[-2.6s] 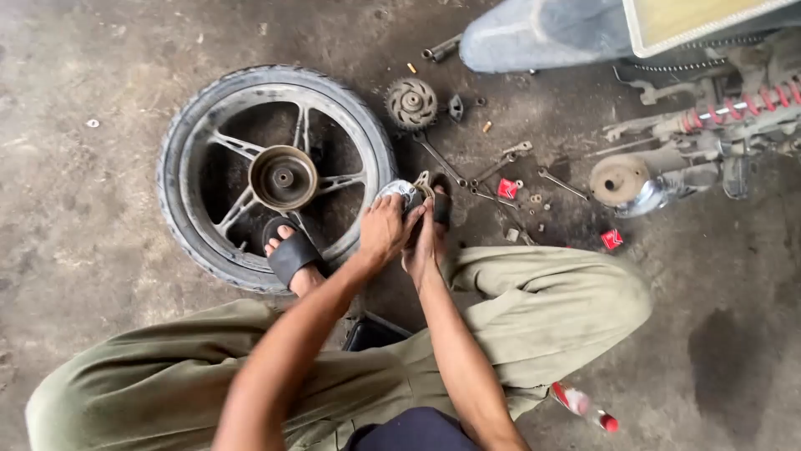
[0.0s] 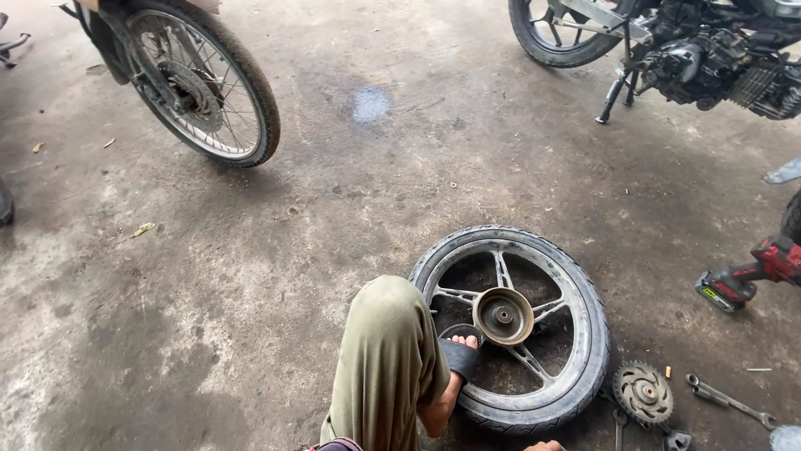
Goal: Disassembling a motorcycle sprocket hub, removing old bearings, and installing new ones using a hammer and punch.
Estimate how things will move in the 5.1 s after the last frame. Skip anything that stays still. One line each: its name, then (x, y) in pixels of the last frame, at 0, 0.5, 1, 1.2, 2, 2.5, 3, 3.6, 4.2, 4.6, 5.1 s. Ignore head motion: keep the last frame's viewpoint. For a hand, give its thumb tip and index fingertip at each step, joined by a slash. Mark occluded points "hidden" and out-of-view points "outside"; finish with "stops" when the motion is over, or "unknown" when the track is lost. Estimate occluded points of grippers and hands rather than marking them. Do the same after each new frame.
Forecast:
silver brake shoe pair: hidden outside outside outside (556, 382) (597, 420) stops

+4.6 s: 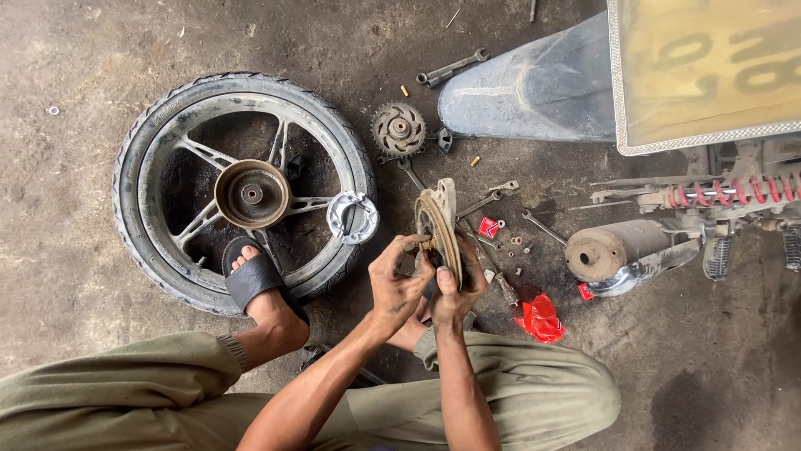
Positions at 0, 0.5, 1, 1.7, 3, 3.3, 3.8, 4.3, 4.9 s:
round metal brake backing plate: (439, 233) (434, 228) (438, 222) (431, 220) (407, 241) stops
silver brake shoe pair: (353, 217) (353, 217) (353, 217) (353, 217) (363, 205) (363, 196) (358, 171) (429, 198) (452, 218)
left hand: (427, 249)/(426, 245) (410, 247)/(414, 237) (432, 246)/(430, 237) (406, 220)/(405, 219) (354, 203)/(345, 196) (370, 202)/(361, 198) (359, 172)/(355, 180) (411, 185)/(407, 186) (458, 246)/(439, 212)
right hand: (442, 267)/(456, 237) (435, 250)/(446, 226) (450, 237)/(455, 225) (429, 226)/(439, 217) (397, 229)/(407, 230) (309, 249)/(312, 245) (309, 252)/(315, 245) (416, 225)/(416, 216) (444, 257)/(439, 252)

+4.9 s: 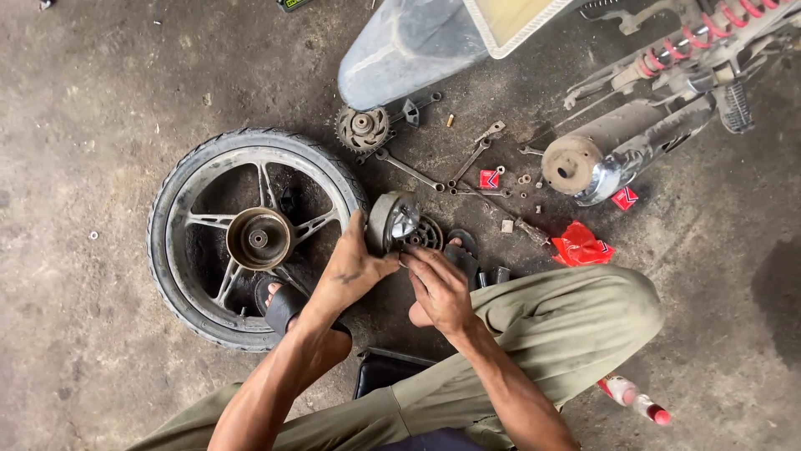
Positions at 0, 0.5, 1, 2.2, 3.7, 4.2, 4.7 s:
silver brake shoe pair: (394, 224) (420, 242) (426, 266) (399, 230) (430, 389) (447, 388) (433, 394)
left hand: (404, 254)/(383, 221) (433, 280)/(406, 220) (392, 297)/(383, 258) (398, 265)/(385, 227) (403, 401)/(396, 401) (397, 405)/(396, 398) (391, 390)/(396, 378)
right hand: (411, 261)/(401, 259) (434, 250)/(469, 212) (444, 272)/(467, 244) (406, 212)/(413, 196) (456, 392)/(460, 388) (518, 414)/(503, 398) (473, 390)/(491, 399)

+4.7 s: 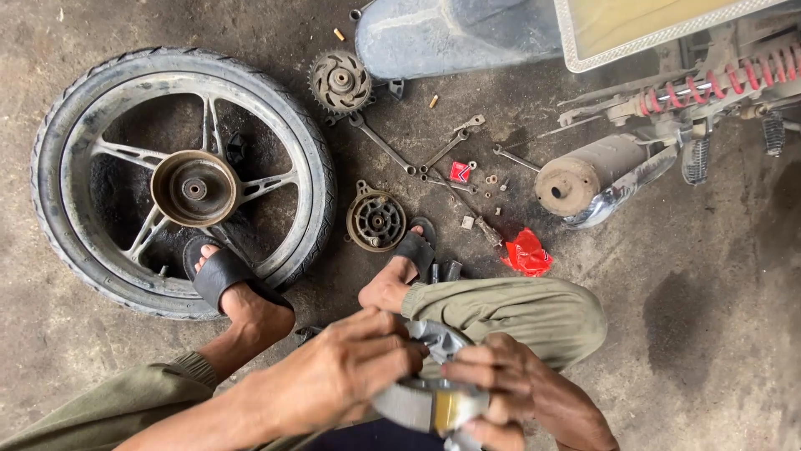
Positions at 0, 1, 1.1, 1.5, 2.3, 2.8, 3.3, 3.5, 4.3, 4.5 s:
silver brake shoe pair: (433, 382) (405, 201) (403, 177) (395, 200) (392, 204) (392, 202) (394, 200) (395, 201) (395, 208) (396, 208)
left hand: (395, 379)/(407, 367) (394, 182)/(382, 168) (395, 163)/(391, 154) (387, 189)/(378, 179) (385, 199)/(377, 193) (385, 200)/(377, 194) stops
right hand: (460, 377)/(481, 387) (421, 178)/(429, 189) (412, 156)/(422, 164) (392, 184)/(403, 182) (396, 192)/(402, 183) (397, 192)/(402, 183) (399, 189)/(401, 180) (397, 189)/(401, 180) (399, 196)/(404, 187) (400, 196)/(405, 188)

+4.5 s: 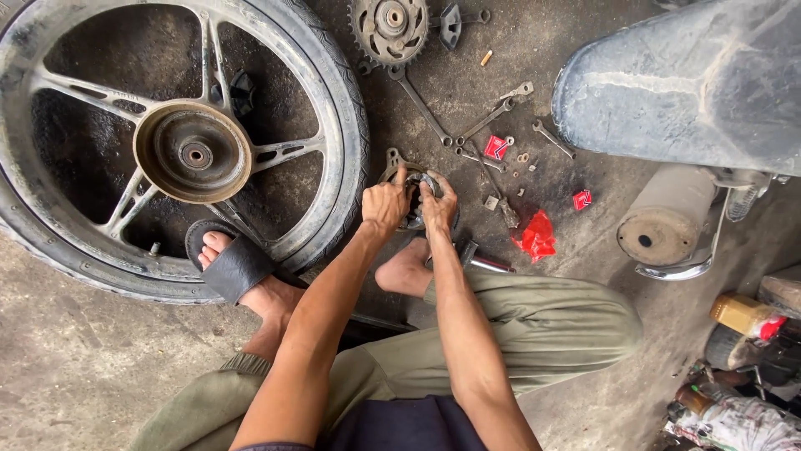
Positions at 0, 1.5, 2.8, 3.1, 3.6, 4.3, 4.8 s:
round metal brake backing plate: (407, 192) (422, 181) outside outside hidden (144, 314) (119, 273)
silver brake shoe pair: (419, 192) (427, 187) outside outside outside (162, 278) hidden
left hand: (410, 188)/(399, 169) (414, 187)/(393, 155) outside outside unknown
right hand: (427, 180)/(432, 169) (455, 174)/(469, 168) outside outside outside (189, 297)/(190, 261) (188, 280)/(166, 266)

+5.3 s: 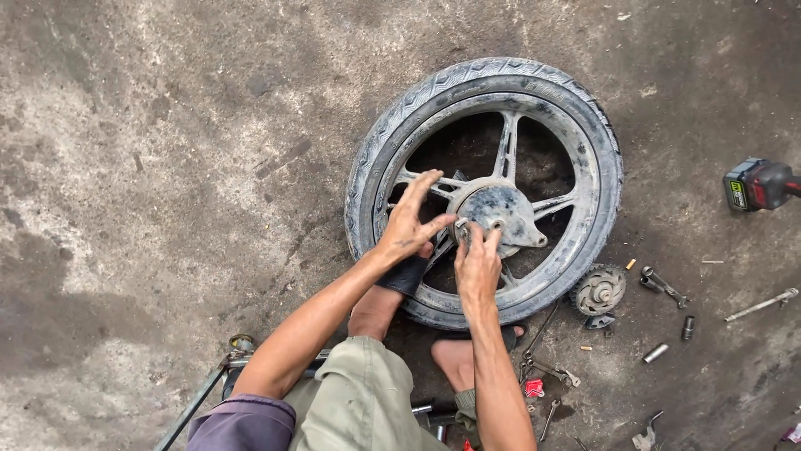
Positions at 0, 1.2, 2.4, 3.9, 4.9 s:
round metal brake backing plate: (496, 219) (501, 312) (711, 421) stops
toothed sprocket hub: (598, 289) (598, 289) (580, 260) outside outside
left hand: (455, 217)/(441, 171) (440, 296)/(472, 254) (441, 278)/(449, 236) outside outside
right hand: (463, 243)/(468, 226) (482, 260)/(501, 245) (597, 273)/(597, 284) outside outside

